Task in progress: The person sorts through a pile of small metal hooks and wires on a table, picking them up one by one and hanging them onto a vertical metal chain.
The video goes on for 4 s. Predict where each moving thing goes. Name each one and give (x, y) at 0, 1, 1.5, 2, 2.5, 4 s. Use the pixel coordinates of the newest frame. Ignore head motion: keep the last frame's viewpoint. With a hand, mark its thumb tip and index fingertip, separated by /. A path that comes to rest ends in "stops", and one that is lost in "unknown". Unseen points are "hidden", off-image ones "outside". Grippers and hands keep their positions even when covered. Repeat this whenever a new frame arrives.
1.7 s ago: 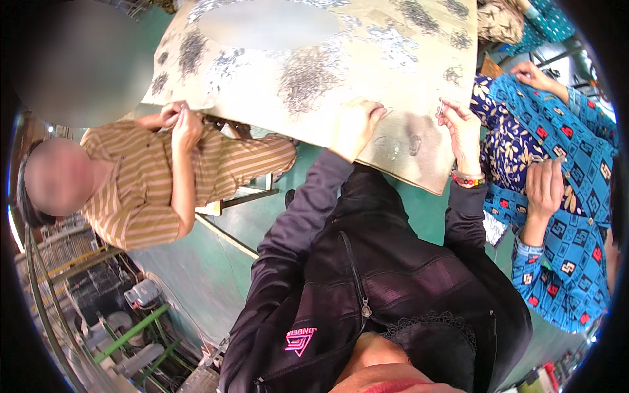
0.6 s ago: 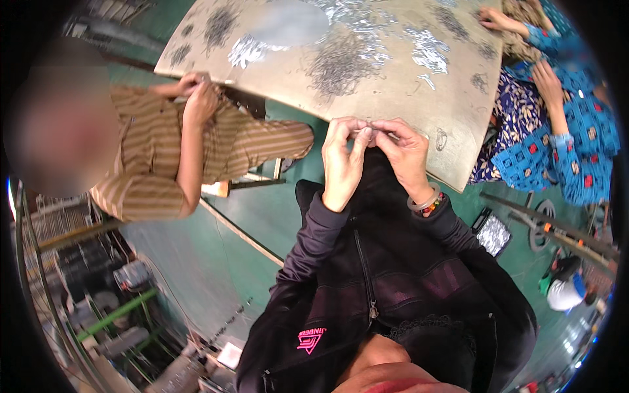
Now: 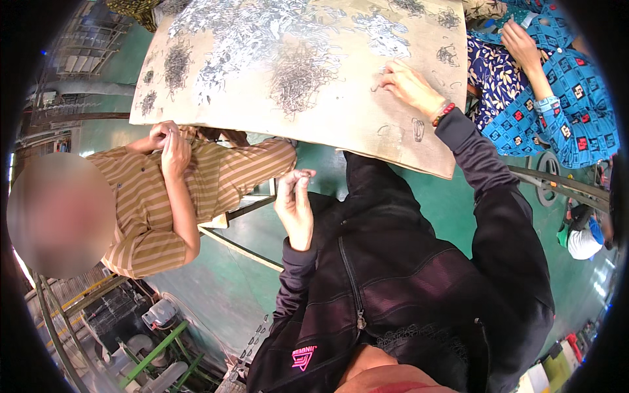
chain of linked hooks and metal pieces: (311, 176) (306, 186) (316, 180) (319, 161) (319, 150) (319, 134)
small silver metal piece: hidden hidden (397, 71) (347, 105) (316, 139) (320, 130)
left hand: (304, 178)/(304, 175) (301, 190)/(301, 186) (309, 184)/(308, 179) (317, 171)/(313, 167) (316, 158)/(311, 156) (278, 107)/(275, 105)
right hand: (392, 90)/(385, 84) (445, 110)/(442, 103) (406, 68)/(410, 65) (355, 109)/(350, 99) (325, 144)/(316, 129) (327, 135)/(323, 124)

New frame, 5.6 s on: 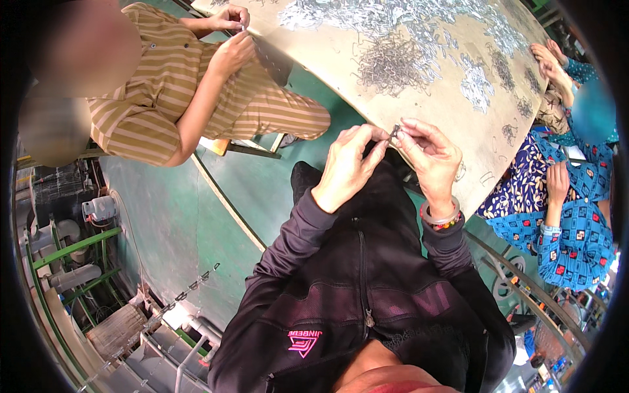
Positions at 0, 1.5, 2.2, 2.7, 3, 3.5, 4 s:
chain of linked hooks and metal pieces: (393, 135) (385, 139) (375, 139) (358, 142) (367, 150) (376, 136) (367, 132)
small silver metal piece: hidden hidden hidden (483, 107) (456, 109) (378, 127) hidden
left hand: (384, 144)/(383, 137) (352, 73)/(347, 70) (368, 130)/(367, 126) (353, 136)/(354, 131) (362, 145)/(363, 139) (370, 145)/(367, 139) (341, 76)/(339, 74)
right hand: (400, 138)/(403, 120) (390, 141)/(388, 131) (450, 117)/(453, 108) (485, 110)/(485, 104) (457, 113)/(457, 102) (384, 134)/(384, 120) (375, 137)/(373, 126)

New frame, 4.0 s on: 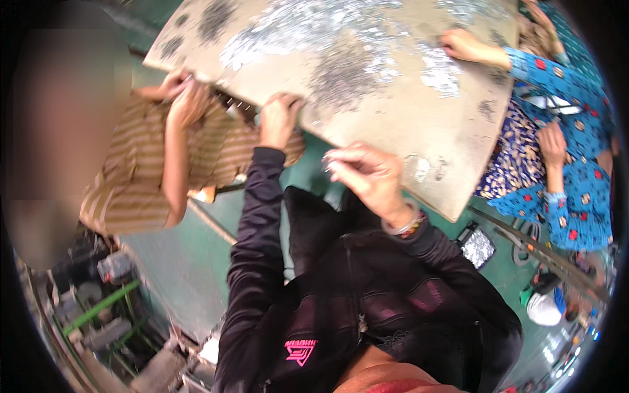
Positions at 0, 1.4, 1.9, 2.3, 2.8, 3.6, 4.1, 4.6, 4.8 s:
chain of linked hooks and metal pieces: (326, 165) (321, 152) (312, 165) (320, 174) (328, 172) (333, 179) (333, 167) (320, 171) (312, 172)
small silver metal piece: hidden hidden (444, 88) (415, 101) (327, 161) hidden hidden hidden hidden
thin dark wire hook: hidden hidden hidden hidden hidden (309, 95) (332, 160) hidden hidden
left hand: (298, 102)/(296, 100) (316, 154)/(315, 150) (298, 159)/(298, 155) (314, 166)/(312, 162) (324, 176)/(319, 170) (316, 103)/(311, 102) (331, 167)/(326, 162) (306, 170)/(302, 167) (295, 170)/(292, 164)
right hand: (336, 166)/(330, 157) (335, 157)/(330, 147) (453, 90)/(450, 83) (419, 102)/(417, 94) (335, 166)/(333, 152) (343, 174)/(338, 164) (338, 171)/(336, 156) (440, 94)/(435, 87) (450, 97)/(446, 92)

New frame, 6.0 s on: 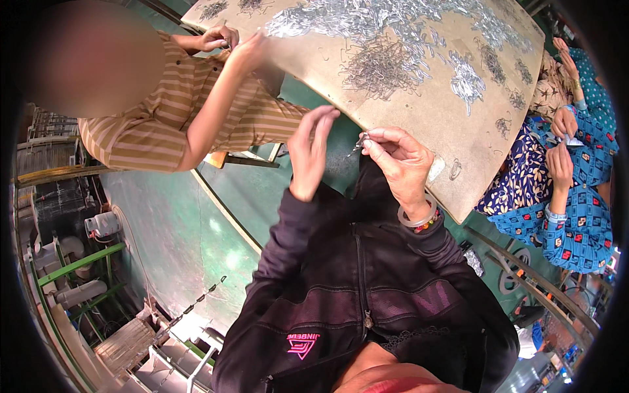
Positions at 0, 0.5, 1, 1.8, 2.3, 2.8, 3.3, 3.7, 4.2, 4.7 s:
chain of linked hooks and metal pieces: (356, 147) (356, 142) (344, 140) (338, 132) (340, 147) (315, 135) (299, 137) (292, 132) (297, 132) (282, 145)
left hand: (334, 120)/(332, 111) (341, 87)/(338, 84) (337, 129)/(337, 121) (320, 123)/(317, 120) (311, 126)/(310, 122) (272, 110)/(272, 105) (247, 109)/(243, 102) (239, 107)/(236, 101) (244, 108)/(241, 103) (242, 126)/(240, 120)
right hand: (367, 145)/(369, 133) (364, 145)/(362, 136) (355, 136)/(352, 124) (456, 121)/(454, 115) (448, 85)/(447, 79) (472, 109)/(482, 99) (441, 272)/(439, 276) (446, 277)/(445, 276) (435, 272)/(435, 272) (353, 164)/(347, 151)

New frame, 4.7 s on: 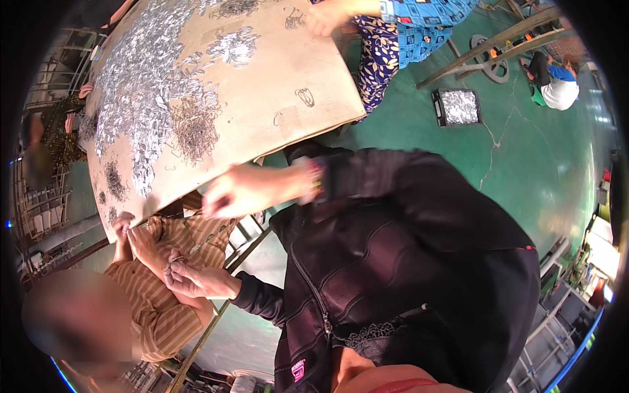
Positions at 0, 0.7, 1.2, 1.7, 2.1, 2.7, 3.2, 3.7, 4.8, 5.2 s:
chain of linked hooks and metal pieces: (201, 245) (182, 255) (221, 226) (224, 219) (217, 210) (214, 213) (222, 213) (226, 207) (216, 180) (218, 184)
small silver metal piece: hidden hidden hidden hidden hidden hidden (238, 69) (205, 202) hidden hidden
thin dark wire hook: hidden hidden hidden (183, 159) (185, 205) hidden hidden hidden hidden hidden
thin dark wire hook: hidden hidden hidden hidden hidden hidden hidden hidden (192, 147) (184, 160)
left hand: (172, 266)/(171, 262) (195, 247)/(190, 244) (187, 201)/(187, 196) (185, 162)/(184, 162) (190, 207)/(188, 203) (202, 222)/(198, 221) (215, 222)/(211, 221) (225, 202)/(217, 203) (196, 149)/(194, 152) (185, 164)/(187, 162)
right hand: (224, 214)/(214, 212) (184, 248)/(171, 248) (223, 222)/(213, 221) (224, 216)/(215, 216) (218, 206)/(208, 205) (216, 148)/(205, 140) (240, 72)/(231, 71) (211, 197)/(199, 197) (216, 175)/(206, 173) (219, 178)/(209, 177)

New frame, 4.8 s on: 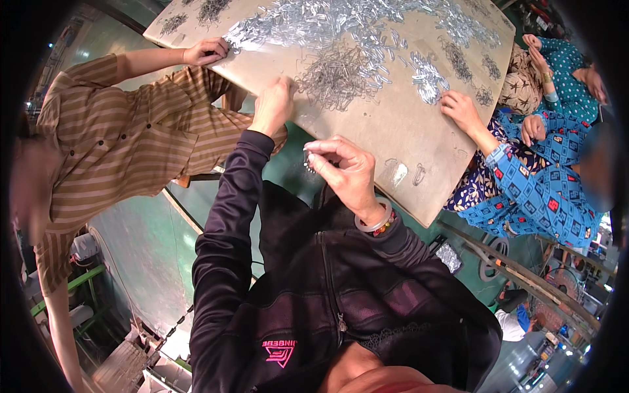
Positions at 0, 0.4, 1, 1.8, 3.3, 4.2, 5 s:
chain of linked hooks and metal pieces: (309, 163) (305, 167) (304, 168) (319, 187) (300, 195) (303, 191) (310, 194)
thin dark wire hook: (294, 83) (292, 98) (297, 156) hidden hidden hidden hidden
left hand: (295, 89)/(290, 88) (290, 103)/(290, 101) (292, 159)/(292, 155) (302, 175)/(303, 170) (283, 141)/(285, 139) (299, 119)/(299, 112) (296, 184)/(293, 185)
right hand: (313, 158)/(309, 148) (310, 163)/(306, 152) (329, 150)/(325, 136) (381, 125)/(382, 100) (308, 198)/(304, 190) (317, 181)/(313, 171) (350, 154)/(351, 135)

